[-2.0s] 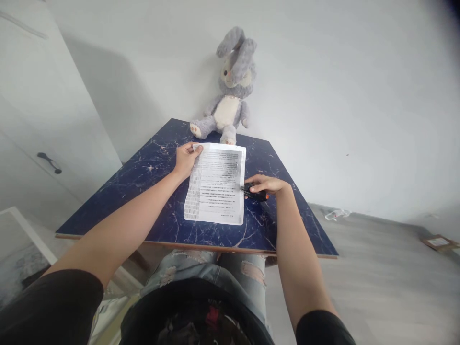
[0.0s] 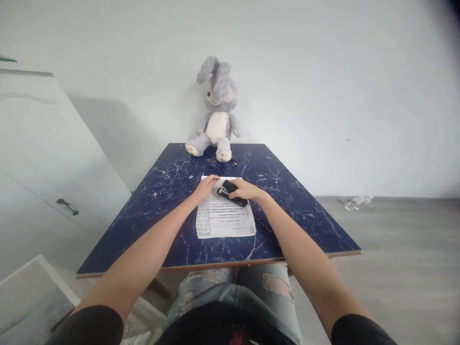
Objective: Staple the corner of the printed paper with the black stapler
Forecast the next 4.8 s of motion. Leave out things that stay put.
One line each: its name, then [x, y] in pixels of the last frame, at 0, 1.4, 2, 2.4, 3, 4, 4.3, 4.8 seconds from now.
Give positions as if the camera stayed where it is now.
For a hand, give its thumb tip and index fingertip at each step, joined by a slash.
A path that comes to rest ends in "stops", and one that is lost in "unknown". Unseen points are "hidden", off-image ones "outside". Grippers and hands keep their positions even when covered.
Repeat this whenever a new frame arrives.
black stapler: [232, 193] [225, 181] [230, 188] stops
left hand: [215, 180]/[221, 180] [211, 171]/[213, 174] [212, 171]/[213, 168] [225, 184]/[221, 177] [192, 179]/[193, 178] [213, 176]/[217, 174] [216, 185]/[218, 180] [215, 188]/[219, 185]
right hand: [229, 196]/[228, 193] [232, 184]/[217, 179] [229, 191]/[226, 185] [223, 184]/[219, 184] [256, 179]/[254, 179] [225, 190]/[227, 187] stops

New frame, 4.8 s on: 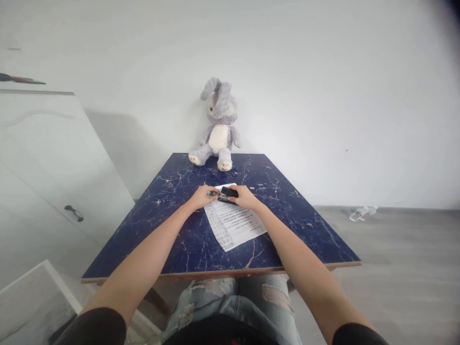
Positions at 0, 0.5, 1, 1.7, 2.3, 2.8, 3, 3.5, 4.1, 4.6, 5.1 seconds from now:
printed paper: [233, 218] [233, 218] [233, 218] [255, 232] [248, 227] [199, 230] [216, 231] [234, 224] [229, 226] stops
black stapler: [229, 196] [232, 194] [229, 196] [246, 213] [242, 211] [191, 212] [208, 214] [227, 208] [225, 207] [227, 195] [231, 193]
left hand: [217, 197]/[220, 194] [216, 191]/[217, 189] [222, 197]/[223, 187] [200, 176]/[202, 181] [188, 176]/[193, 180] [158, 170]/[165, 175] [175, 173]/[180, 177] [215, 189]/[219, 192] [208, 177]/[217, 190] [203, 176]/[211, 184] [211, 183]/[214, 185]
right hand: [229, 198]/[226, 192] [231, 196]/[228, 190] [225, 199]/[222, 192] [240, 215]/[243, 211] [229, 195]/[232, 186] [183, 197]/[185, 184] [205, 197]/[209, 185] [229, 189]/[226, 180] [232, 213]/[223, 198] [232, 203]/[221, 189] [236, 201]/[227, 189]

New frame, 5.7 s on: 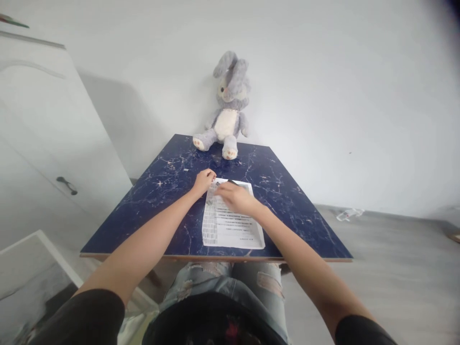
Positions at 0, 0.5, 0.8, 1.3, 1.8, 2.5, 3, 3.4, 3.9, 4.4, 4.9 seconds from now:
printed paper: [231, 214] [231, 214] [231, 214] [231, 214] [231, 214] [231, 214] [231, 214] [231, 214] [231, 214] [239, 215] [270, 223]
black stapler: [230, 188] [235, 192] [236, 193] [236, 193] [236, 193] [235, 193] [235, 192] [235, 191] [236, 190] [226, 190] [256, 200]
left hand: [213, 174]/[216, 178] [213, 174]/[215, 177] [200, 169]/[205, 171] [185, 174]/[188, 172] [202, 163]/[203, 169] [219, 184]/[220, 184] [221, 186]/[221, 186] [221, 187]/[223, 188] [223, 188]/[222, 186] [217, 179]/[215, 173] [214, 170]/[212, 172]
right hand: [223, 195]/[213, 195] [230, 179]/[228, 180] [264, 176]/[266, 178] [267, 177]/[267, 176] [256, 177]/[253, 175] [237, 199]/[232, 190] [237, 199]/[233, 191] [236, 198]/[232, 191] [235, 192]/[237, 191] [223, 193]/[226, 190] [252, 202]/[250, 196]

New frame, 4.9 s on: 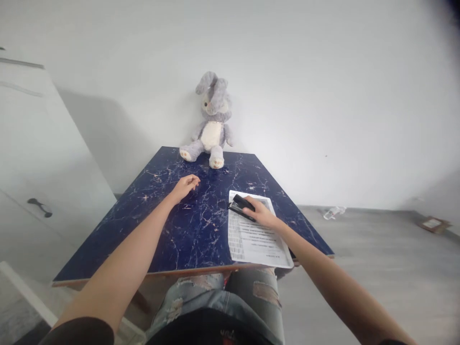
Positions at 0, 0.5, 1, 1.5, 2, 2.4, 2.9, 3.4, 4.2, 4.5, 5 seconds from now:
printed paper: [257, 229] [248, 226] [189, 231] [212, 232] [234, 226] [232, 216] stops
black stapler: [243, 208] [237, 206] [178, 209] [199, 211] [219, 209] [220, 212] [220, 213] [217, 210] [211, 209] [213, 210] [226, 190]
left hand: [201, 181]/[200, 183] [190, 172]/[192, 178] [149, 165]/[154, 172] [159, 164]/[163, 173] [197, 178]/[197, 186] [209, 195]/[216, 192] [208, 194]/[209, 192] [206, 193]/[208, 187] [210, 194]/[207, 190] [211, 198]/[204, 200] [208, 188]/[208, 189]
right hand: [239, 209]/[237, 204] [235, 193]/[234, 186] [178, 194]/[174, 190] [201, 195]/[199, 185] [227, 190]/[224, 187] [231, 200]/[226, 200] [224, 220]/[222, 200] [221, 215]/[224, 206] [219, 210]/[220, 207] [218, 210]/[220, 209] [229, 192]/[233, 190]

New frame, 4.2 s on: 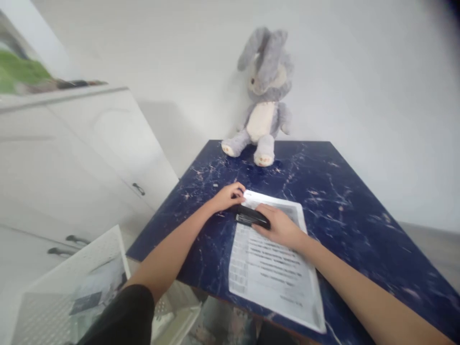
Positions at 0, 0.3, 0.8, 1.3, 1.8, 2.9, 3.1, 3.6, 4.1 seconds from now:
printed paper: [273, 254] [273, 254] [273, 254] [264, 222] stops
black stapler: [252, 218] [253, 219] [274, 203] [323, 194] [320, 213] [312, 221] stops
left hand: [250, 203]/[247, 196] [250, 208]/[243, 207] [247, 197]/[249, 194] [240, 186]/[241, 182] [239, 185]/[240, 180] [238, 185]/[240, 182] [238, 185]/[240, 181] [237, 185]/[239, 183] [238, 185]/[238, 186]
right hand: [258, 227]/[260, 224] [257, 226]/[260, 225] [273, 210]/[281, 206] [326, 182]/[320, 183] [310, 214]/[302, 207] [296, 225]/[293, 218] [292, 223]/[290, 217] [287, 220]/[289, 217] [286, 217]/[287, 215]

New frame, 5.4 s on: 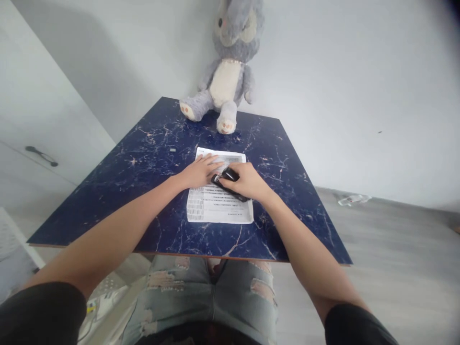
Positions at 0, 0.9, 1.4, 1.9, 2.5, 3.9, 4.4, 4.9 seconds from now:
black stapler: [231, 183] [227, 190] [226, 168] [222, 168] [228, 169] [225, 177] [221, 175] [220, 174]
left hand: [219, 176]/[224, 167] [199, 138]/[210, 155] [201, 140]/[212, 152] [211, 154]/[213, 154] [200, 148]/[202, 148] [172, 151]/[175, 151] [211, 169]/[211, 170] [209, 160]/[212, 159]
right hand: [221, 181]/[229, 182] [235, 206]/[220, 188] [235, 177]/[215, 161] [230, 175]/[212, 163] [232, 178]/[222, 163] [252, 159]/[252, 158] [223, 179]/[217, 167] [223, 180]/[218, 167]

